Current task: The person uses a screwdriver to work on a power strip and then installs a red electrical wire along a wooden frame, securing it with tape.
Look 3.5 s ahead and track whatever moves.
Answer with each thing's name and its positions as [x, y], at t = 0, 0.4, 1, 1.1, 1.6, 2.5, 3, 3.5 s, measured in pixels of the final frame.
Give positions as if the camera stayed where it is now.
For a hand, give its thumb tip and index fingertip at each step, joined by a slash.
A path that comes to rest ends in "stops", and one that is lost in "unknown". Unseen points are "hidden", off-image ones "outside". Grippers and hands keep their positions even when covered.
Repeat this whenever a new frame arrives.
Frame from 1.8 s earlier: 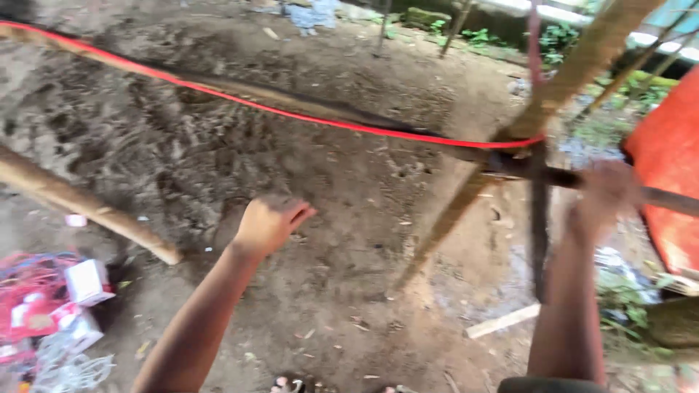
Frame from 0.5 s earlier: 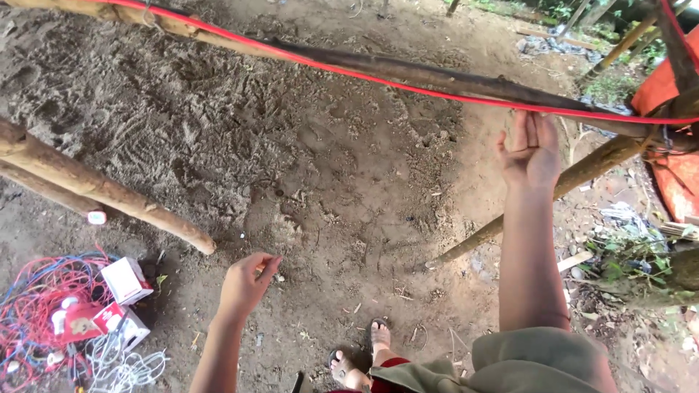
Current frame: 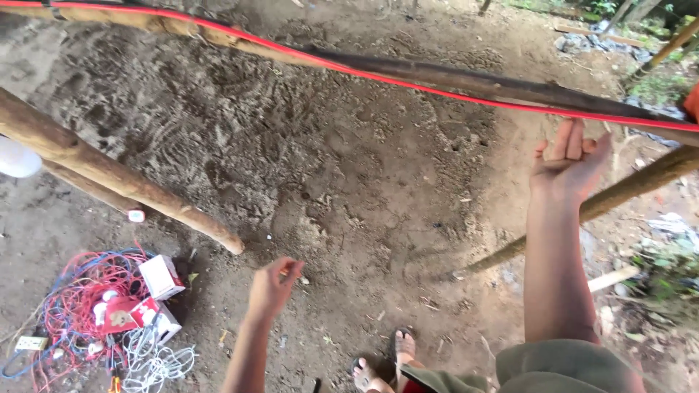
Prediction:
red electrical wire: [393, 83] outside stops
left hand: [299, 268]/[299, 267] [302, 274]/[302, 279] [320, 272]/[321, 272] [321, 272]/[323, 273] [338, 233]/[339, 237] unknown
right hand: [612, 135]/[587, 147] [532, 146]/[504, 149] [374, 175]/[366, 187] [365, 182]/[359, 193] [375, 173]/[371, 180] [431, 58]/[426, 61] outside outside

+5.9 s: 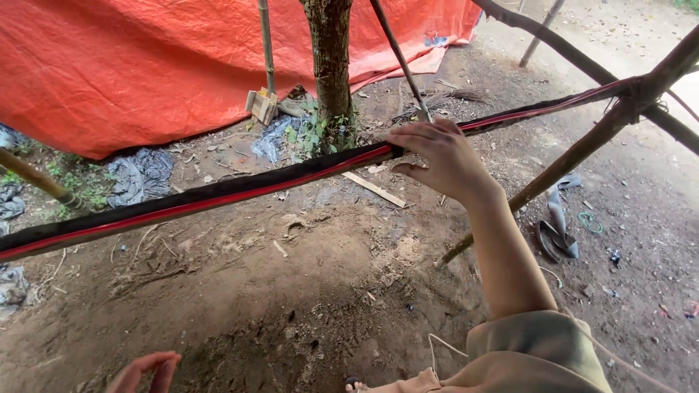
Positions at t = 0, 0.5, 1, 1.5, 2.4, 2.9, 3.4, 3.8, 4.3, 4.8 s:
left hand: [167, 357]/[174, 353] [356, 198]/[350, 190] [357, 168]/[342, 148] [357, 171]/[336, 153] [355, 172]/[334, 155] [354, 169]/[337, 152] [369, 178]/[352, 141] [381, 162]/[379, 146] [391, 177]/[384, 177] [380, 167]/[380, 167]

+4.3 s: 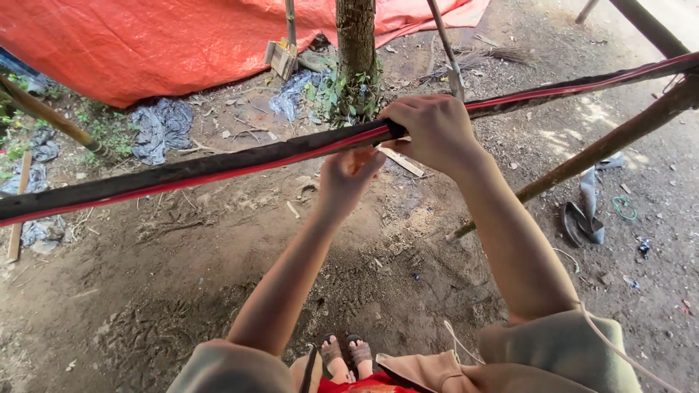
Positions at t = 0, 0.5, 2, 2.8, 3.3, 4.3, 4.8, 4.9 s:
left hand: [382, 161]/[376, 159] [372, 148]/[372, 149] [363, 184]/[380, 171] [248, 335]/[221, 352] outside outside outside outside
right hand: [388, 144]/[390, 118] [385, 145]/[385, 118] [378, 144]/[386, 118] [204, 270]/[141, 205] outside outside outside outside

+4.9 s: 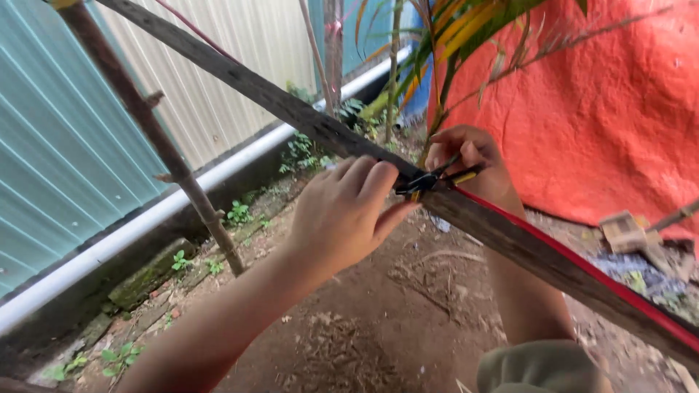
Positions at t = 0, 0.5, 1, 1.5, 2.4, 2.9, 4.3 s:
black tie strip with yellow mark: [435, 177] [427, 146] [439, 146] [446, 154] [441, 157] [430, 158] [411, 172]
left hand: [413, 200]/[386, 187] [405, 184]/[387, 190] [414, 199]/[380, 206] [418, 200]/[384, 209] [417, 206]/[382, 217] [408, 200]/[387, 215] [393, 209]/[376, 229]
right hand: [464, 136]/[432, 134] [442, 141]/[446, 175] [444, 134]/[463, 149] [445, 142]/[464, 157] [458, 142]/[461, 161] [455, 141]/[464, 166] [429, 144]/[423, 174]

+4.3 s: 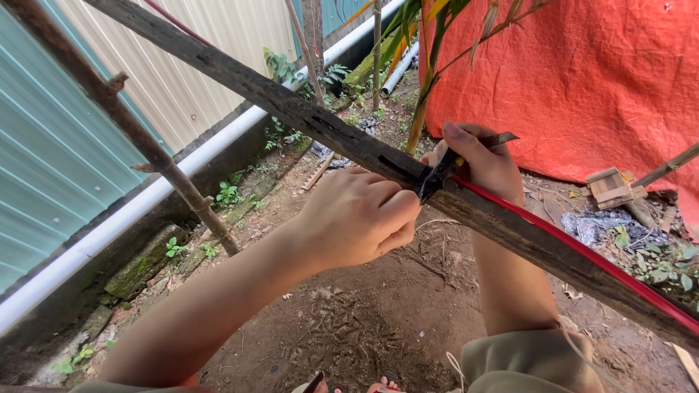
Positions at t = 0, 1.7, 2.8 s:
right hand: [443, 124]/[436, 157] [210, 125]/[214, 139] outside

